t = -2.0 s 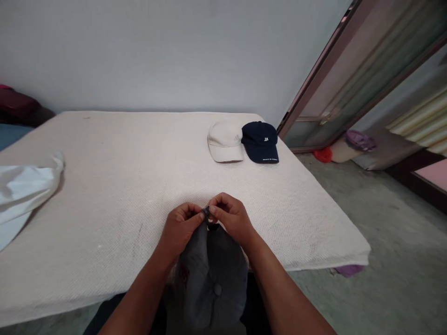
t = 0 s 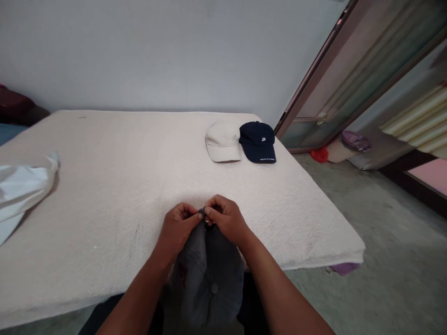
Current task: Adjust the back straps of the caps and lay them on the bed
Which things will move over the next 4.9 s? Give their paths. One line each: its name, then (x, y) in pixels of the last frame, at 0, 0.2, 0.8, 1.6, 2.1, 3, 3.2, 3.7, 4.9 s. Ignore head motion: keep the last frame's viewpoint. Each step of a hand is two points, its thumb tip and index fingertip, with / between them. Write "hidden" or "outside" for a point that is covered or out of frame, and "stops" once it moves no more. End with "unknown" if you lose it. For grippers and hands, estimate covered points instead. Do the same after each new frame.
left hand: (204, 213)/(197, 214) (204, 212)/(196, 216) (202, 212)/(199, 215) (203, 216)/(197, 217) (205, 217)/(201, 221) (197, 212)/(197, 218) (200, 215)/(201, 221) (208, 216)/(209, 223) (205, 218)/(206, 224)
right hand: (206, 209)/(208, 212) (205, 208)/(208, 211) (201, 207)/(204, 211) (212, 199)/(211, 201) (212, 197)/(214, 201) (223, 197)/(220, 197) (218, 204)/(220, 199) (215, 209)/(218, 213) (209, 215)/(207, 217)

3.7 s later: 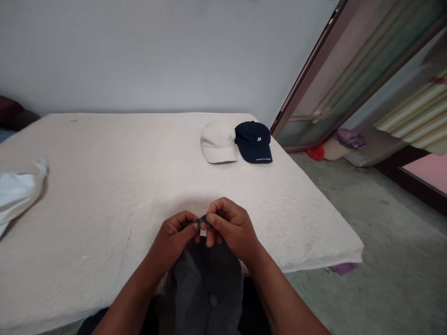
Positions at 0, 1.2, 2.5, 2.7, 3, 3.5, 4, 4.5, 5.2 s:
right hand: (208, 214)/(211, 218) (202, 220)/(200, 222) (201, 219)/(201, 216) (200, 219)/(200, 216) (199, 219)/(199, 216) (199, 216)/(201, 215) (197, 218)/(200, 216) (199, 215)/(202, 213) (197, 218)/(199, 218)

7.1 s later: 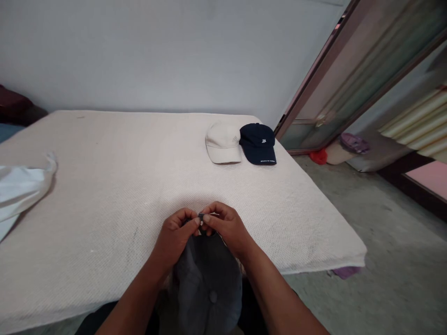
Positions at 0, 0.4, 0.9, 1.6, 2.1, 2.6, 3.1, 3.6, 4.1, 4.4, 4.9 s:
grey-blue denim cap: (207, 281) (207, 282) (208, 293) (201, 320) (208, 311) (203, 305) stops
left hand: (200, 219)/(197, 226) (197, 220)/(201, 212) (200, 237)/(204, 225) (206, 258)/(213, 251) (208, 253)/(211, 259) (206, 243)/(206, 249) (208, 244)/(209, 247) (209, 248)/(212, 247) (208, 248)/(210, 254) (210, 250)/(213, 251) (211, 250)/(214, 253)
right hand: (203, 217)/(205, 217) (208, 216)/(213, 221) (214, 227)/(215, 230) (216, 232)/(218, 233) (225, 226)/(227, 228) (213, 239)/(217, 241) (214, 241)/(216, 245) (216, 242)/(218, 244) (215, 245)/(217, 248) (216, 245)/(219, 251) (219, 248)/(220, 254)

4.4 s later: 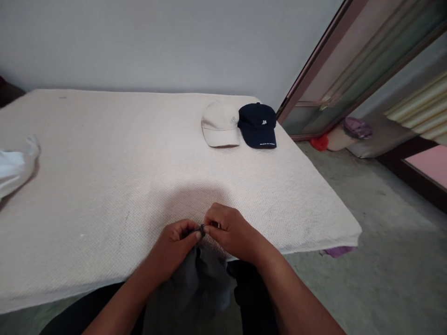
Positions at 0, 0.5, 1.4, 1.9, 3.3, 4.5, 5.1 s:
grey-blue denim cap: (196, 282) (196, 282) (196, 285) (196, 286) outside (185, 333) (183, 327)
left hand: (203, 232)/(207, 234) (205, 233)/(208, 235) (207, 236)/(208, 238) (211, 229)/(212, 231) (208, 260)/(211, 264) (207, 254)/(211, 260) (206, 246)/(211, 253)
right hand: (210, 228)/(212, 233) (212, 230)/(214, 236) (214, 230)/(213, 233) (215, 222)/(217, 227) (219, 255)/(221, 268) (210, 249)/(216, 251) (202, 248)/(213, 240)

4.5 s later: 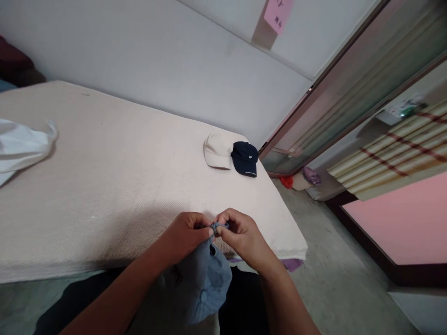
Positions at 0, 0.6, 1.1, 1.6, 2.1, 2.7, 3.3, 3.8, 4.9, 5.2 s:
grey-blue denim cap: (197, 278) (196, 273) (203, 265) (216, 271) (220, 270) (217, 273) (216, 270) stops
left hand: (215, 230)/(215, 237) (215, 225)/(216, 232) (221, 223)/(220, 229) (235, 227)/(238, 234) (239, 229)/(239, 233) (236, 229)/(235, 229) (232, 223)/(225, 222) (235, 227)/(227, 221) (229, 227)/(226, 224) (229, 226)/(227, 224)
right hand: (217, 228)/(220, 230) (214, 224)/(219, 223) (222, 221)/(226, 222) (237, 226)/(240, 228) (240, 228)/(243, 229) (237, 227)/(235, 221) (235, 225)/(237, 227) (240, 224)/(236, 229) (236, 220)/(232, 223) (237, 220)/(231, 220)

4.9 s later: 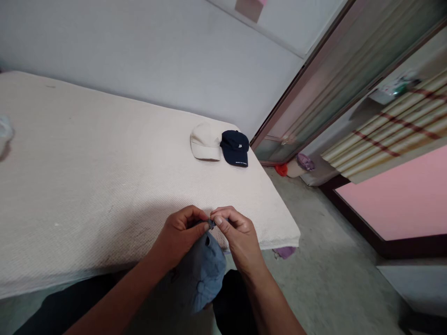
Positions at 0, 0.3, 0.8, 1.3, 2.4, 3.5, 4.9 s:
left hand: (210, 224)/(207, 221) (209, 223)/(207, 221) (209, 223)/(207, 221) (209, 223)/(207, 221) (209, 223)/(206, 221) (206, 220)/(204, 222) (204, 225)/(199, 228)
right hand: (216, 216)/(213, 219) (217, 216)/(211, 216) (215, 215)/(210, 218) (213, 215)/(209, 217) (210, 216)/(204, 217) (207, 214)/(201, 216) (203, 228)/(199, 217)

